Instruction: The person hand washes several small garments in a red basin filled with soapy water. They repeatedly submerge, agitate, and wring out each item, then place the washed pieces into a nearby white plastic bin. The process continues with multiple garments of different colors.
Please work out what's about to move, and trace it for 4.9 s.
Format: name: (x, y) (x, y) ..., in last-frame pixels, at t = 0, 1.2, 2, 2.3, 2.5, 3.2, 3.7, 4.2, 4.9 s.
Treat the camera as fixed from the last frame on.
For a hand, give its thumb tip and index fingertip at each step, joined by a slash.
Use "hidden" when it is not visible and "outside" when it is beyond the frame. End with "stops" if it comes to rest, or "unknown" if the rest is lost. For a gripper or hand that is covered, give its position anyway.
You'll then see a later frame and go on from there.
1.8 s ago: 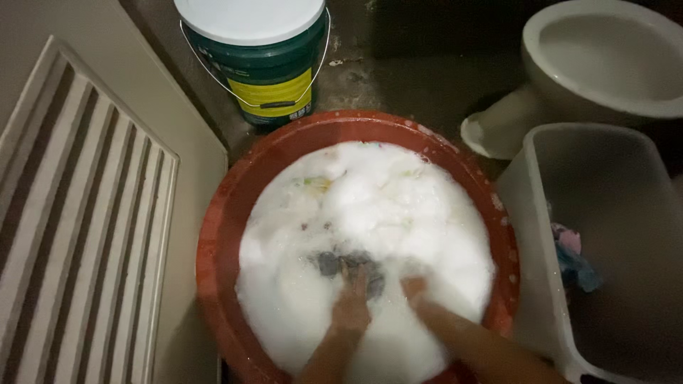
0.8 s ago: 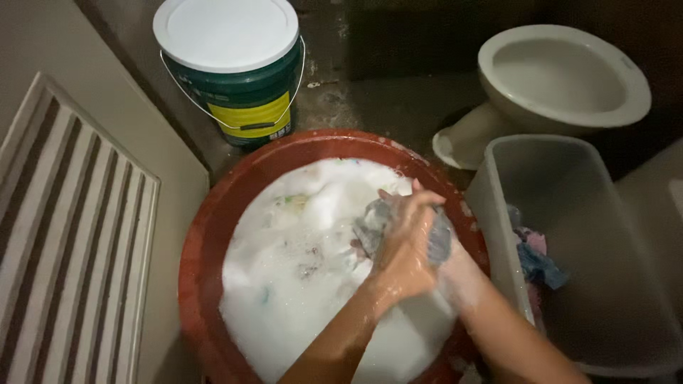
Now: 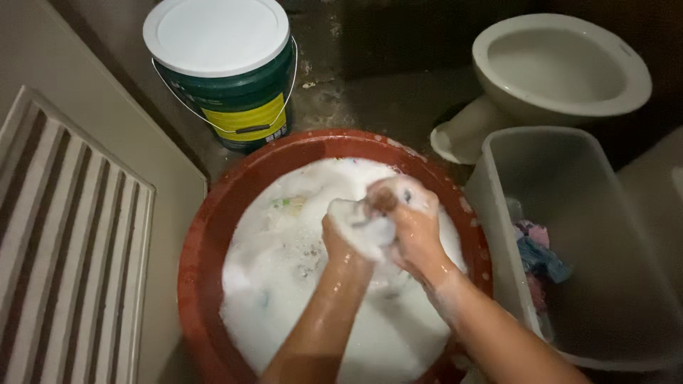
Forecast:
small gray garment: (376, 219) (474, 219) hidden hidden hidden hidden hidden hidden hidden
maroon garment with white spots: hidden hidden hidden hidden hidden (338, 238) (358, 237) (365, 253) (347, 248)
left hand: (374, 206)/(367, 198) (469, 204)/(472, 209) (334, 329)/(322, 306) (329, 318)/(319, 303) (327, 294)/(318, 282) (318, 225)/(329, 219) (361, 221)/(364, 224) (362, 230)/(368, 239) (328, 268)/(316, 264)
right hand: (373, 200)/(367, 197) (475, 234)/(481, 245) (342, 287)/(348, 255) (357, 289)/(358, 281) (360, 265)/(358, 270) (365, 225)/(348, 225) (353, 198)/(356, 220) (362, 207)/(366, 232) (397, 248)/(394, 256)

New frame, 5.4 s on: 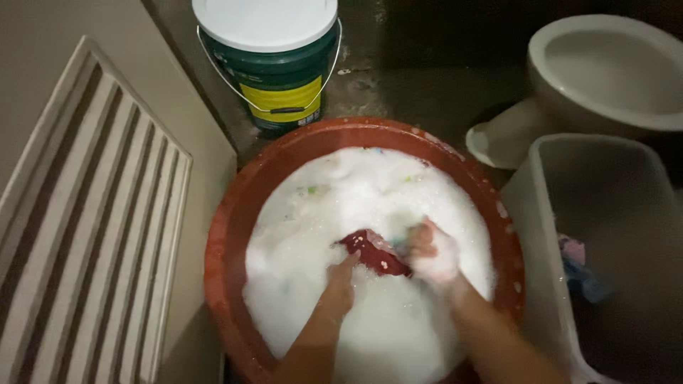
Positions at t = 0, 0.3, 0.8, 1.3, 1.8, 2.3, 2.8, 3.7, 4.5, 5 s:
maroon garment with white spots: (375, 252) (373, 242) (369, 229) (380, 234) (418, 243) (416, 241) (402, 226) (394, 231) (394, 245) (393, 274)
left hand: (357, 263)/(352, 258) (371, 240)/(371, 233) (380, 229)/(357, 200) (388, 247)/(364, 193) (417, 244)/(415, 239) (395, 264)/(392, 271) (394, 208)/(418, 213) (370, 208)/(384, 202) (405, 224)/(419, 229) (399, 240)/(401, 242)
right hand: (422, 220)/(422, 234) (369, 215)/(365, 229) (390, 229)/(385, 222) (403, 255)/(391, 236) (408, 210)/(405, 219) (453, 184)/(447, 205) (410, 219)/(402, 209) (410, 249)/(398, 231) (389, 233)/(395, 221) (399, 248)/(385, 210)

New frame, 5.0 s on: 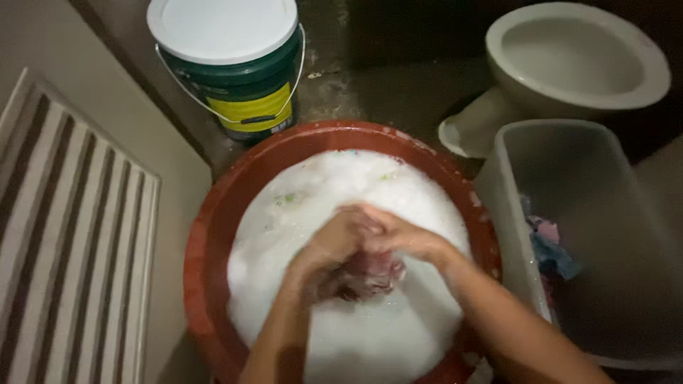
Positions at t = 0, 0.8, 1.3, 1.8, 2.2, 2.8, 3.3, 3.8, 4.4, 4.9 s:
maroon garment with white spots: (367, 269) (371, 236) (372, 225) (376, 234) (378, 233) (366, 212) (413, 235) (394, 262) (385, 233) (371, 237)
left hand: (371, 236)/(374, 237) (366, 211)/(393, 221) (355, 208)/(375, 224) (377, 216)/(389, 221) (392, 231)/(397, 219) (369, 219)/(363, 193) (376, 202)/(400, 209) (389, 211)/(415, 243) (364, 252)/(371, 232) (364, 220)/(392, 228)
right hand: (370, 243)/(356, 207) (356, 228)/(362, 230) (399, 211)/(388, 199) (370, 220)/(374, 209) (377, 221)/(378, 226) (388, 222)/(377, 180) (370, 212)/(373, 218) (379, 201)/(385, 213) (404, 204)/(399, 196) (369, 251)/(367, 247)

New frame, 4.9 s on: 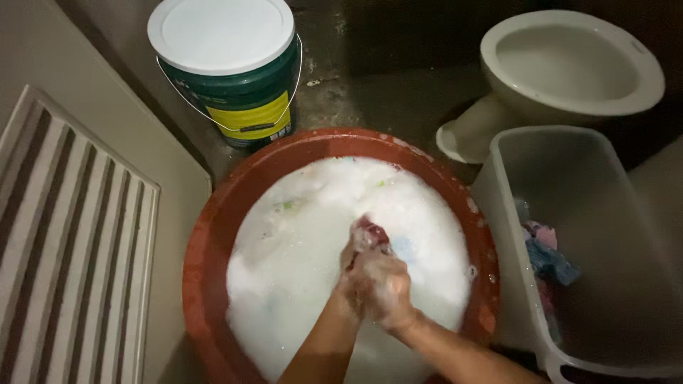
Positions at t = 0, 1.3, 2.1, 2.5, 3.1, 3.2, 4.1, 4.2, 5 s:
maroon garment with white spots: (370, 242) (381, 242) (373, 244) (372, 252) (391, 233) (390, 240) (373, 264) (369, 245) (391, 266)
left hand: (363, 226)/(391, 233) (372, 220)/(382, 230) (350, 214)/(371, 224) (371, 229)/(392, 238) (381, 225)/(382, 217) (381, 220)/(382, 220) (339, 215)/(357, 214) (331, 217)/(351, 211) (392, 238)/(418, 233)
right hand: (368, 257)/(366, 252) (366, 248)/(365, 264) (381, 226)/(366, 223) (367, 237)/(371, 234) (397, 196)/(387, 229) (401, 194)/(389, 224) (399, 261)/(394, 241) (410, 233)/(399, 217) (376, 213)/(377, 213)

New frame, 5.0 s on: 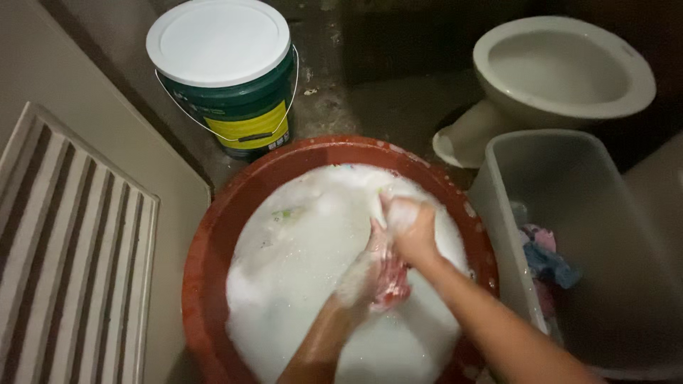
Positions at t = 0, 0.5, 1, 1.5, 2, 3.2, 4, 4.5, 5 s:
maroon garment with white spots: (392, 269) (381, 219) (379, 251) (328, 239) (297, 283) (347, 240) (362, 253) (360, 251) (376, 267)
left hand: (392, 240)/(417, 235) (337, 229)/(352, 215) (375, 224)/(385, 229) (304, 235)/(321, 230) (323, 296)/(320, 293) (346, 209)/(368, 213) (343, 218)/(347, 224) (345, 216)/(379, 223) (383, 240)/(390, 255)
right hand: (376, 216)/(377, 217) (406, 223)/(407, 203) (372, 230)/(371, 226) (380, 229)/(372, 243) (371, 284)/(370, 298) (357, 219)/(357, 213) (382, 247)/(368, 233) (350, 240)/(352, 216) (382, 204)/(371, 206)

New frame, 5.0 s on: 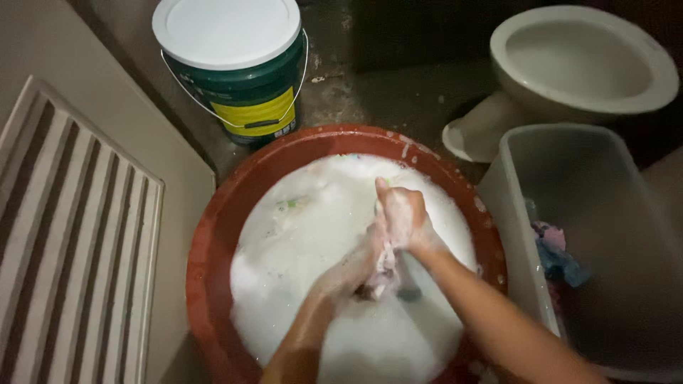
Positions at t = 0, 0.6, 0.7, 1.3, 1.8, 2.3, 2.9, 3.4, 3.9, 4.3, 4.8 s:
maroon garment with white spots: (383, 261) (385, 221) (386, 243) (377, 262) (372, 245) (381, 242) (360, 232) (365, 237) (355, 255) (355, 275) (364, 252)
left hand: (392, 235)/(399, 250) (358, 218)/(369, 206) (374, 217)/(384, 207) (380, 233)/(391, 226) (343, 254)/(336, 241) (372, 261)/(360, 242) (372, 204)/(378, 204) (336, 232)/(347, 232) (379, 268)/(377, 263) (360, 309)/(356, 303) (323, 287)/(325, 281)
right hand: (392, 198)/(379, 199) (410, 220)/(399, 198) (376, 237)/(382, 207) (376, 236)/(384, 221) (425, 255)/(431, 259) (408, 216)/(410, 230) (370, 240)/(365, 223) (393, 213)/(376, 218) (418, 255)/(414, 252) (372, 318)/(379, 302) (383, 270)/(392, 254)

